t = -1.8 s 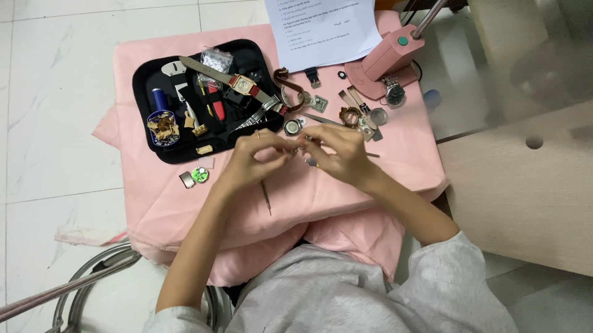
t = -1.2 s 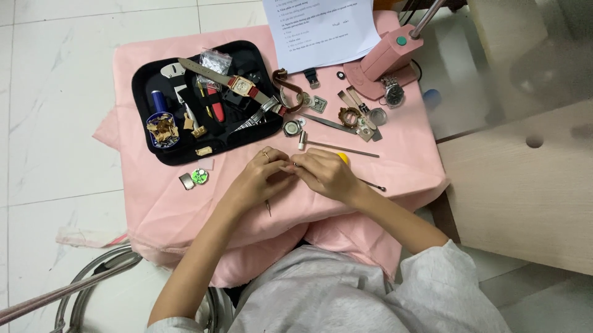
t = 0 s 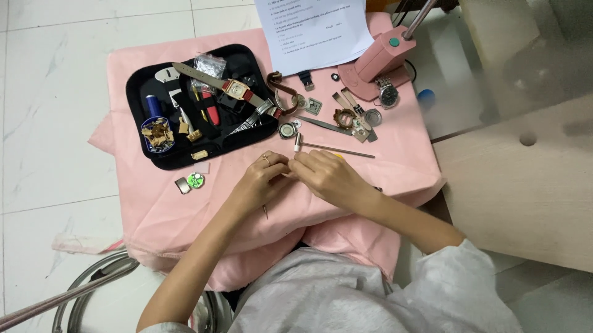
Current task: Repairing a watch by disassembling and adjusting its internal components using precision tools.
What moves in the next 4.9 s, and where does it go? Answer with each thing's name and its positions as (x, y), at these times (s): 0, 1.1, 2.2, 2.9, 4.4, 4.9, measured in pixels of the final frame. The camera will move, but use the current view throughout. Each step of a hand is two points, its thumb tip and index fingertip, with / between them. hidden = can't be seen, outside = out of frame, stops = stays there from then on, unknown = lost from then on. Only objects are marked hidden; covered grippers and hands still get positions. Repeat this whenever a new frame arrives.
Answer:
small round watch movement: hidden (293, 168) (269, 161) (271, 163) (286, 164) (280, 167)
slim steel precision screwdriver: (265, 211) (265, 211) hidden hidden hidden (268, 153)
dark precision screwdriver with silver cap: hidden (303, 164) (293, 168) (289, 168) hidden hidden
left hand: (290, 176)/(287, 175) (288, 178)/(287, 163) (270, 167)/(266, 151) (271, 164)/(270, 159) (282, 168)/(284, 163) (269, 161)/(257, 143)
right hand: (294, 169)/(291, 164) (310, 161)/(311, 161) (304, 165)/(301, 163) (302, 167)/(299, 163) (293, 164)/(281, 152) (292, 159)/(290, 153)

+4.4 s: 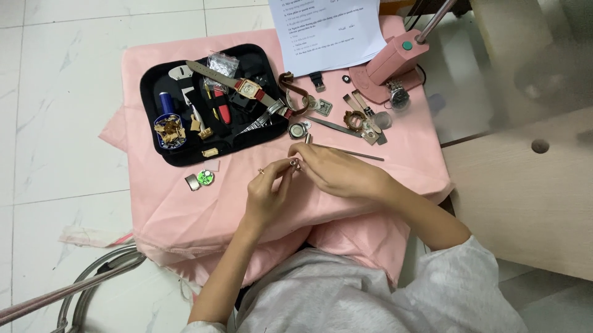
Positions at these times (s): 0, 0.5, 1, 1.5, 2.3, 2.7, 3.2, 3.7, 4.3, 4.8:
small round watch movement: (295, 164) (289, 167) (283, 169) stops
left hand: (290, 167)/(293, 162) (277, 160)/(265, 141) (279, 167)/(287, 178) (272, 164)/(277, 189) (270, 161)/(283, 183) (273, 161)/(281, 177) (279, 163)/(284, 176) (276, 163)/(283, 176) (279, 166)/(283, 179) (272, 164)/(283, 178)
right hand: (302, 163)/(290, 151) (300, 159)/(298, 153) (304, 166)/(302, 171) (293, 174)/(286, 166) stops

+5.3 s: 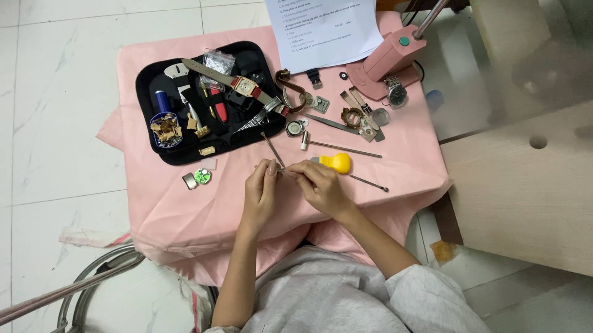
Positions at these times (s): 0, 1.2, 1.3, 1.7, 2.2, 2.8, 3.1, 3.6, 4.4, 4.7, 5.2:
small round watch movement: (279, 169) (279, 170) (279, 169) (279, 168) (278, 169) (278, 169) (273, 169) (284, 173) (284, 168) (289, 172) (291, 178)
left hand: (271, 164)/(283, 177) (271, 165)/(281, 184) (272, 164)/(281, 182) (274, 164)/(280, 181) (273, 163)/(281, 179) (274, 162)/(283, 174) (264, 161)/(278, 173) (281, 169)/(289, 177) (282, 170)/(293, 174) (287, 175)/(294, 176) (291, 181)/(294, 179)

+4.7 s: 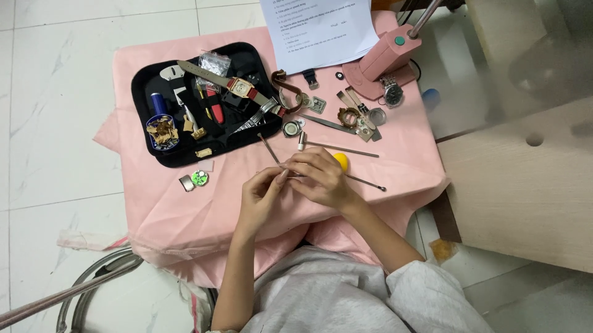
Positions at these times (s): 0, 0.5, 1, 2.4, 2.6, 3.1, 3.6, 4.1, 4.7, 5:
small round watch movement: (286, 172) (288, 178) (286, 176) hidden hidden hidden (282, 184) (279, 184) (277, 178) (279, 173)
left hand: (284, 176)/(291, 176) (288, 182)/(291, 179) (284, 180)/(285, 173) (281, 191)/(285, 184) (281, 190)/(283, 184) (283, 189)/(281, 184) (283, 190)/(283, 186) (282, 188)/(280, 185) (279, 183)/(277, 182) (277, 178)/(276, 173)
right hand: (286, 175)/(285, 166) (286, 178)/(284, 172) (286, 175)/(285, 167) (283, 185)/(280, 180) (283, 184)/(280, 179) (284, 182)/(280, 180) (286, 184)/(281, 181) (283, 183)/(279, 177) (281, 182)/(278, 174) (278, 186)/(278, 166)

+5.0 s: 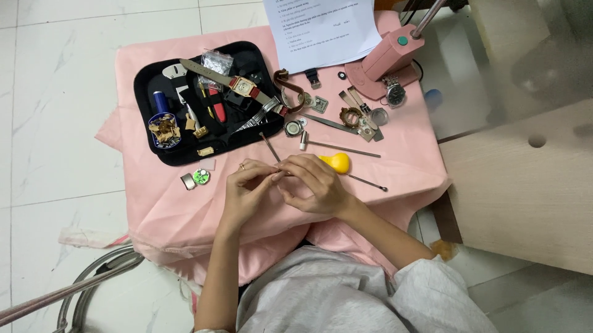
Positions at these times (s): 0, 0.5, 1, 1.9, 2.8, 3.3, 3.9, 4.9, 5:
left hand: (279, 177)/(278, 173) (282, 176)/(281, 171) (284, 174)/(284, 167) (281, 189)/(281, 187) (283, 192)/(279, 189) (283, 195)/(279, 193) (285, 197)/(279, 198) stops
right hand: (280, 186)/(280, 165) (280, 177)/(279, 165) (280, 174)/(282, 161) (279, 185)/(277, 175) (280, 189)/(276, 178) (278, 194)/(280, 184) (281, 194)/(282, 187) stops

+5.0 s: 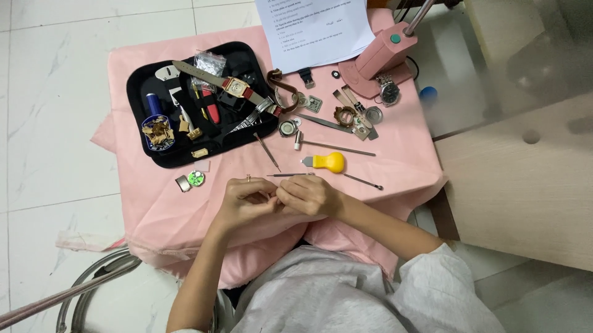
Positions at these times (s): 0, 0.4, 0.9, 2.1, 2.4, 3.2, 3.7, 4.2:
left hand: (282, 199)/(274, 200) (278, 196)/(273, 198) (278, 200)/(277, 198) (273, 206)/(275, 199) (272, 201)/(278, 194) stops

